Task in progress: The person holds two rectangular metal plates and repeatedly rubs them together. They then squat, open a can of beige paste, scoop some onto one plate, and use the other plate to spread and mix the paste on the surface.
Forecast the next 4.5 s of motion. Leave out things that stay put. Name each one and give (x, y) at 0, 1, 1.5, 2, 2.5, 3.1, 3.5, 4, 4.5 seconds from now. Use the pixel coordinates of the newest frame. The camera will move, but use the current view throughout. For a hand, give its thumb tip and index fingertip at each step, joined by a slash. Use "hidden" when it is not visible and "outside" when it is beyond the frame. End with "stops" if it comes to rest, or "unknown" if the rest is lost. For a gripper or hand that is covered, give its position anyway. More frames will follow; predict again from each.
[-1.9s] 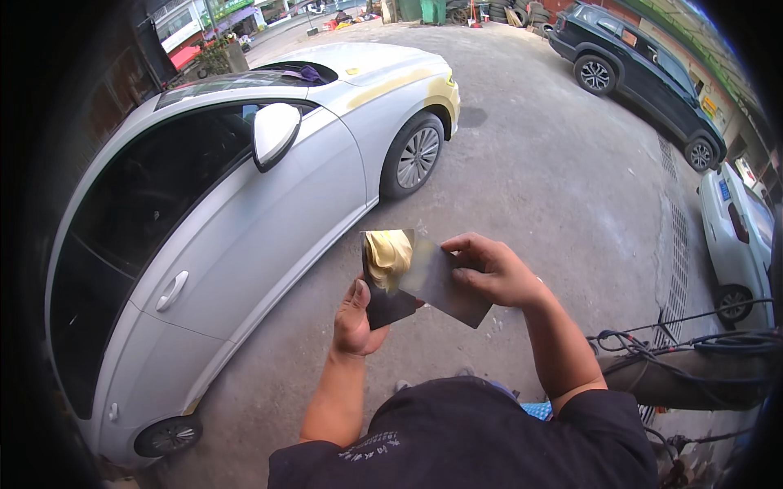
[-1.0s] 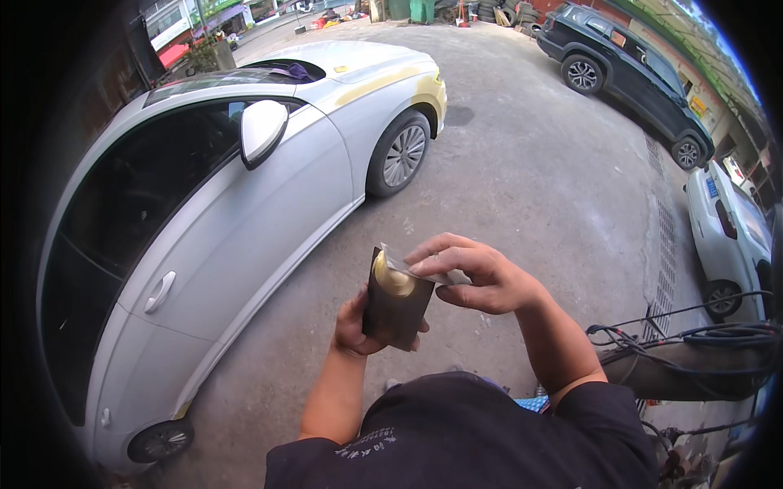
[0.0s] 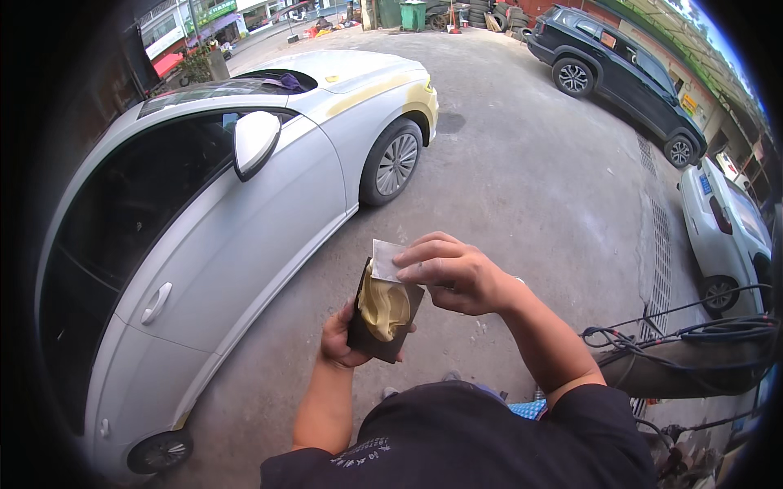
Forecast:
dark rectangular metal plate: (384, 312) (384, 314) (362, 282) (377, 316) (374, 279) (381, 318) (369, 275) (362, 277) (385, 290)
shiny thin metal scraper plate: (394, 263) (410, 284) (395, 269) (390, 274) (425, 306) (405, 281) (432, 321) (428, 321) (447, 263)
left hand: (340, 297)/(390, 281) (346, 300)/(397, 291) (345, 287)/(357, 258) (337, 299)/(386, 285) (347, 290)/(368, 256) (341, 302)/(390, 292) (334, 272)/(368, 251) (328, 281)/(367, 254) (363, 290)/(386, 270)
right hand: (442, 286)/(408, 276) (437, 300)/(410, 290) (412, 288)/(391, 265) (442, 295)/(407, 289) (441, 299)/(428, 274) (452, 303)/(419, 299) (448, 308)/(430, 284) (443, 312)/(431, 289) (461, 263)/(447, 231)

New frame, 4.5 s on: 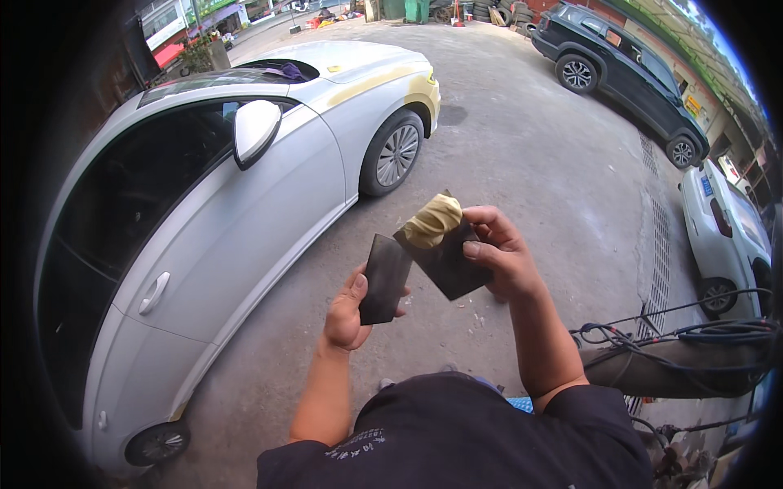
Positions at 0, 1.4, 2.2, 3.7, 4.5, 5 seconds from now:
dark rectangular metal plate: (384, 280) (389, 292) (384, 301) (380, 249) (379, 269) (359, 264)
shiny thin metal scraper plate: (448, 253) (420, 243) (425, 277) (419, 300) (425, 222) (388, 265)
left hand: (362, 280)/(385, 259) (345, 279)/(393, 260) (350, 287)/(397, 277) (352, 268)/(382, 235) (347, 270)/(383, 250) (340, 268)/(363, 246)
right hand: (461, 253)/(448, 220) (458, 269)/(437, 250) (451, 286)/(431, 267) (433, 290)/(422, 267) (432, 257)/(411, 234) (417, 282)/(389, 263)

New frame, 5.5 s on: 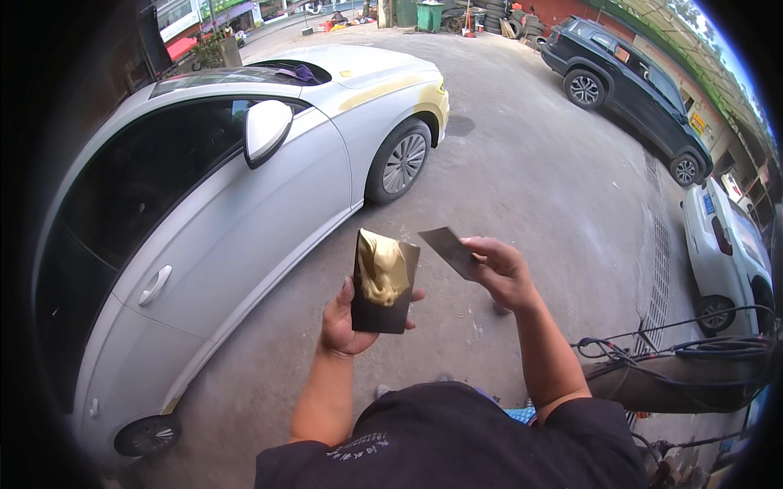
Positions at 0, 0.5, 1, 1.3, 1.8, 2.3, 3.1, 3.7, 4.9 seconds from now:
dark rectangular metal plate: (383, 282) (390, 270) (390, 298) (372, 277) (380, 278) (384, 284) (397, 279) (394, 285) (371, 270)
shiny thin metal scraper plate: (449, 251) (437, 268) (416, 250) (442, 307) (447, 301) (445, 298) (430, 278) (428, 239) (446, 308)
left hand: (342, 277)/(387, 257) (377, 279)/(390, 257) (347, 281)/(394, 273) (359, 285)/(365, 252) (370, 294)/(372, 253) (376, 302)/(380, 263) (390, 291)/(398, 261) (353, 275)/(399, 262) (337, 272)/(377, 249)
right hand: (469, 270)/(458, 244) (453, 261)/(442, 231) (452, 272)/(428, 257) (457, 302)/(445, 277) (460, 299)/(449, 276) (454, 292)/(444, 267) (442, 266)/(430, 242) (448, 261)/(429, 239) (460, 300)/(452, 272)

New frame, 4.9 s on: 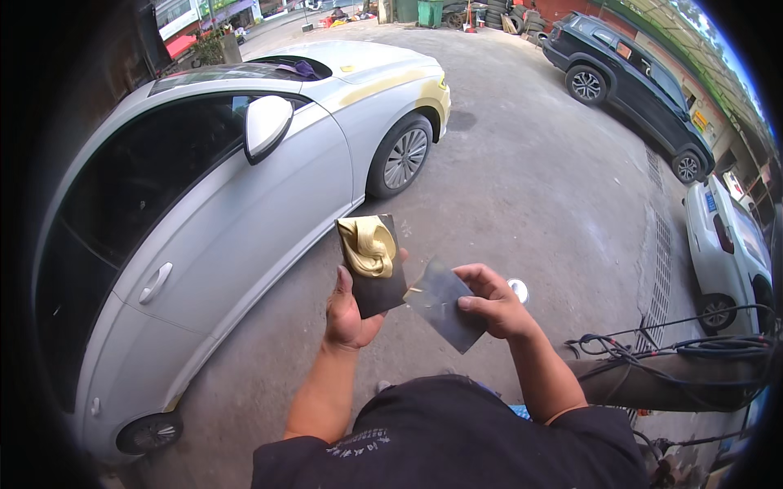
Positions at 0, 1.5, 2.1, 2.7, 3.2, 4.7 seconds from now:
dark rectangular metal plate: (372, 265) (383, 284) (369, 283) (358, 309) (300, 305) (161, 477)
shiny thin metal scraper plate: (448, 304) (455, 307) (438, 312) (400, 269) (301, 280) (169, 466)
left hand: (338, 268)/(379, 244) (346, 280)/(382, 258) (335, 280)/(377, 256) (328, 303)/(364, 287) (269, 315)/(298, 286) (164, 482)/(156, 467)
right hand: (462, 296)/(454, 268) (470, 300)/(455, 276) (451, 308)/(439, 282) (424, 291)/(406, 266) (336, 307)/(306, 292) (161, 460)/(153, 457)

